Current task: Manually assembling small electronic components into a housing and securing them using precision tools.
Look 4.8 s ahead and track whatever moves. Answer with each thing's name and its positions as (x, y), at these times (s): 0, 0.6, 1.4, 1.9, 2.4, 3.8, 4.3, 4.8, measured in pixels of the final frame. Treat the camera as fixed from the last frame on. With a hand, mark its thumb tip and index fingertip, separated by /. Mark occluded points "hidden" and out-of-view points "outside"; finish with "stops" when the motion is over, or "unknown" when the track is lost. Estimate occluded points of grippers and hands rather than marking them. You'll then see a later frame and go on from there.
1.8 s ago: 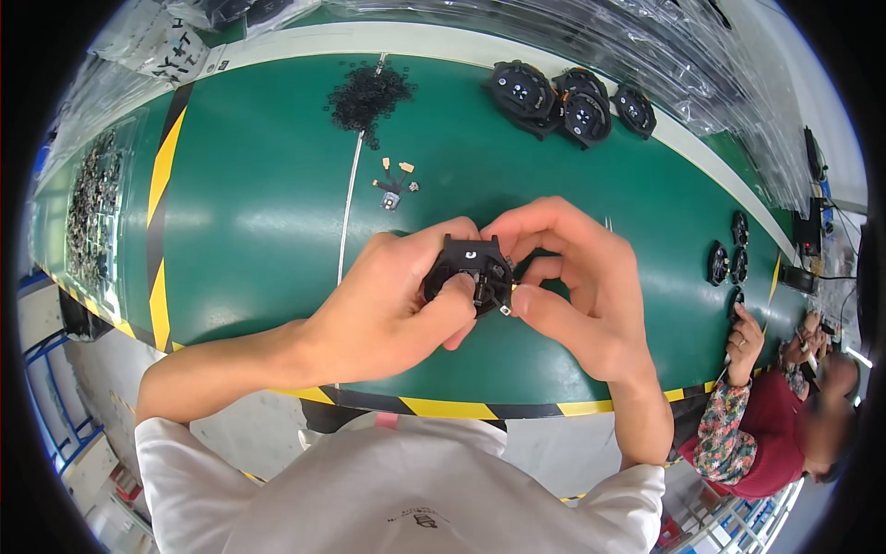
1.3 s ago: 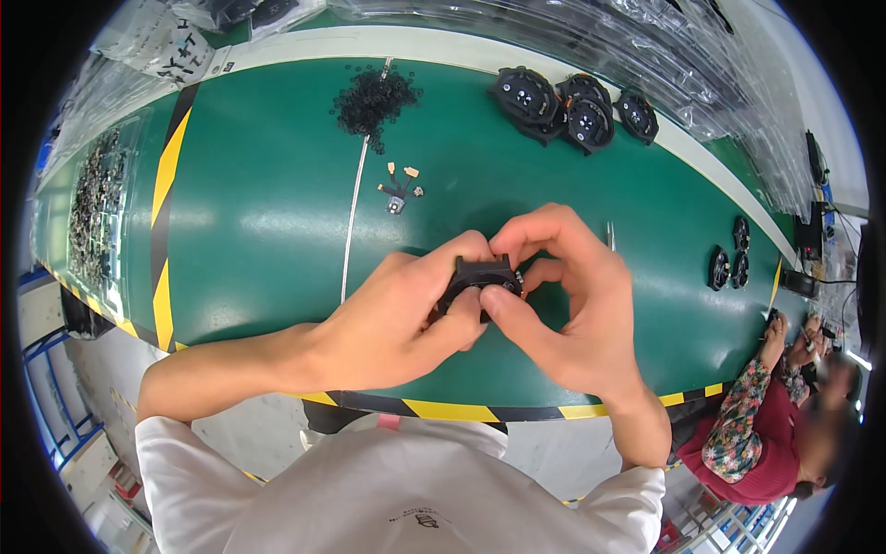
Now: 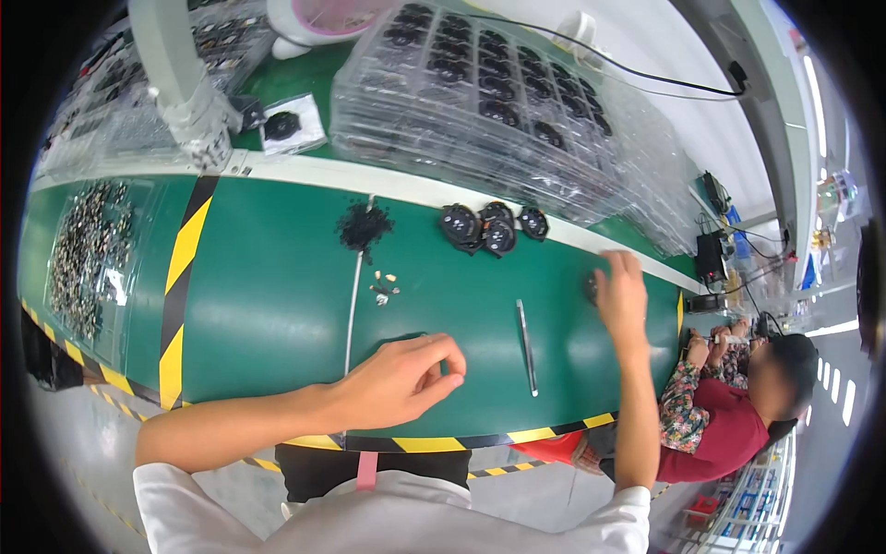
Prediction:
black round plastic housing: (533, 223) (468, 312) (439, 435) (461, 406) (467, 383) (403, 325) (423, 322) (430, 323)
small flex cable component: (383, 288) (383, 288) (374, 288) hidden hidden (441, 325) (454, 327) (441, 329)
left hand: (451, 382)/(451, 375) (421, 327)/(434, 314) (443, 434)/(453, 427) (461, 406)/(465, 395) (464, 388)/(476, 368) (423, 335)/(421, 328) (423, 352)/(436, 315) (414, 358)/(441, 297)
right hand: (596, 273)/(598, 255) (459, 339)/(471, 329) (409, 322)/(386, 301) (460, 447)/(459, 418) (473, 450)/(475, 440) (446, 338)/(446, 328) (455, 334)/(463, 325) (448, 339)/(453, 328)

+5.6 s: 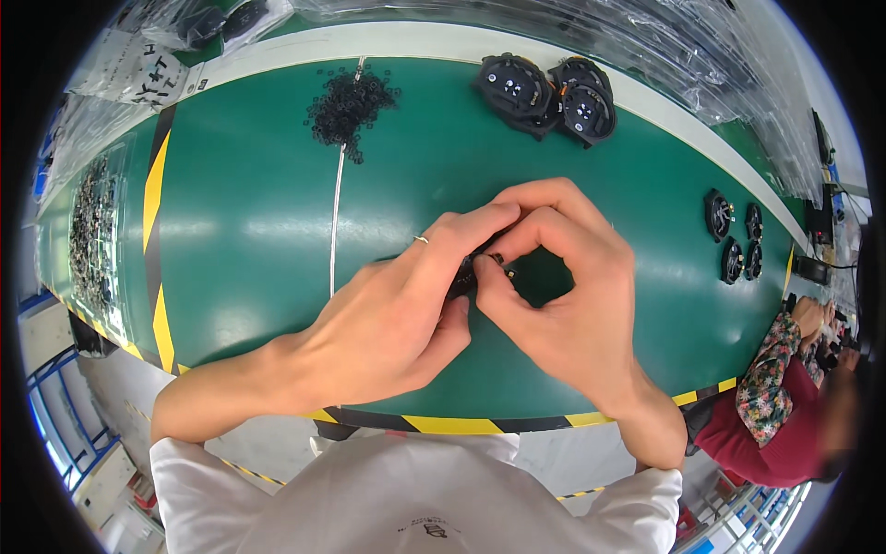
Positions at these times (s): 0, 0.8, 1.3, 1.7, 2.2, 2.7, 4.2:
black round plastic housing: (471, 270) (474, 265) (462, 264) (460, 270) (453, 270) (454, 273) (437, 186)
small flex cable component: (501, 266) (503, 270) (504, 273) (490, 279) (472, 287) (471, 290) hidden
left hand: (440, 301)/(496, 207) (435, 297)/(494, 210) (431, 276)/(488, 234) (427, 270)/(486, 236) (431, 271)/(489, 233) (429, 271)/(488, 227) (423, 201)/(445, 158)
right hand: (494, 266)/(507, 259) (492, 262)/(524, 265) (483, 274)/(531, 269) (485, 284)/(524, 273) (500, 298)/(518, 279) (502, 302)/(517, 276) (443, 201)/(464, 173)

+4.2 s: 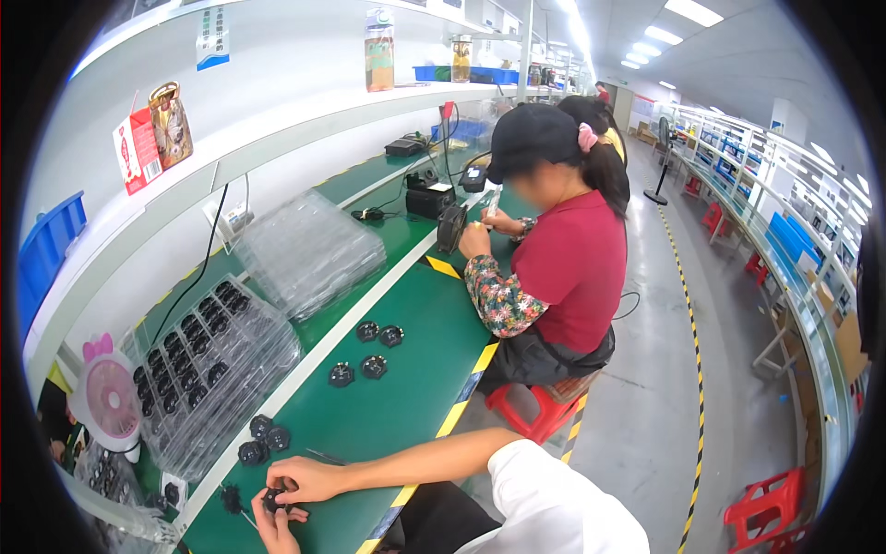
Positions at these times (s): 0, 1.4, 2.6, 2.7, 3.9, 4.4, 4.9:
black round plastic housing: (277, 499) (368, 415) (414, 418) (420, 413) hidden hidden hidden
right hand: (282, 501)/(278, 488) (368, 414)/(372, 406) (411, 418)/(409, 408) (417, 411)/(415, 400) (411, 357)/(414, 342) (405, 369)/(406, 357) (407, 367)/(406, 355)

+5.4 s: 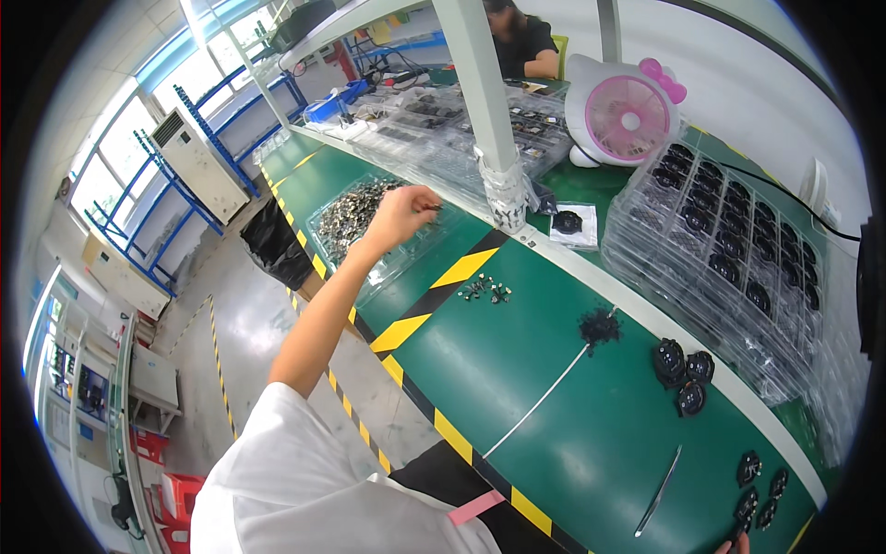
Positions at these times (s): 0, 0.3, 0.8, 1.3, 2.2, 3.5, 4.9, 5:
metal tweezers: (659, 490) (659, 490) (659, 490) (659, 490) (659, 490) (714, 487) (667, 488) (679, 478)
bunch of small flex cable components: (485, 289) (485, 289) (485, 289) (485, 289) (555, 396) (566, 409) (565, 411) (562, 404)
bunch of small flex cable components: (432, 208) (503, 320) (503, 320) (503, 320) hidden hidden hidden hidden
left hand: (431, 217)/(436, 205) (467, 264)/(471, 250) (397, 239)/(402, 226) (406, 223)/(407, 208) (545, 437)/(585, 398) (553, 389)/(594, 355) (501, 435)/(537, 409) (490, 423)/(521, 385)
right hand: (735, 538)/(743, 534) (734, 539)/(744, 534) (735, 537)/(745, 533) (734, 534)/(746, 530) (736, 552)/(739, 545) (726, 457)/(720, 458) (651, 463)/(647, 437) (647, 462)/(638, 443)

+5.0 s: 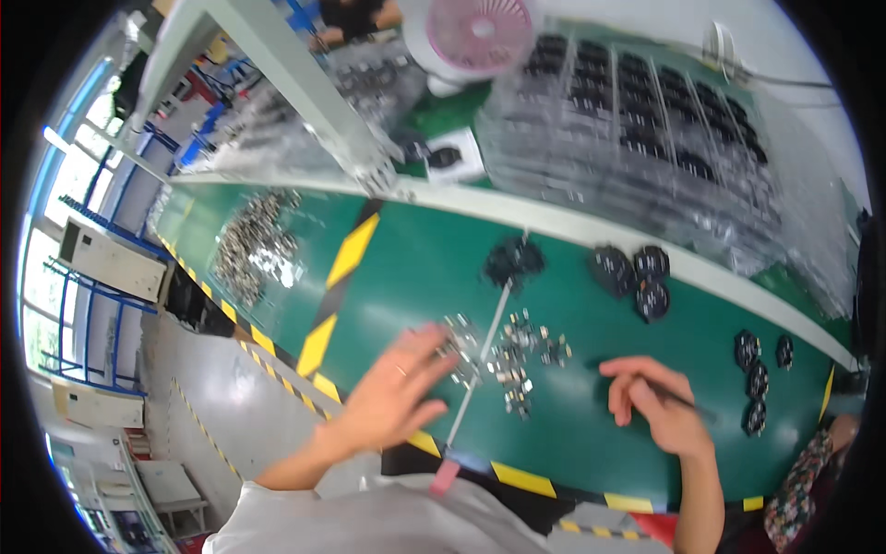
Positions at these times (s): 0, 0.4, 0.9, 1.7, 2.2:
bunch of small flex cable components: (507, 357) (505, 355) (479, 364) stops
left hand: (441, 406)/(452, 357) (464, 406)/(486, 361) (456, 380)/(465, 369) (493, 463)/(499, 448) (513, 479)/(516, 473)

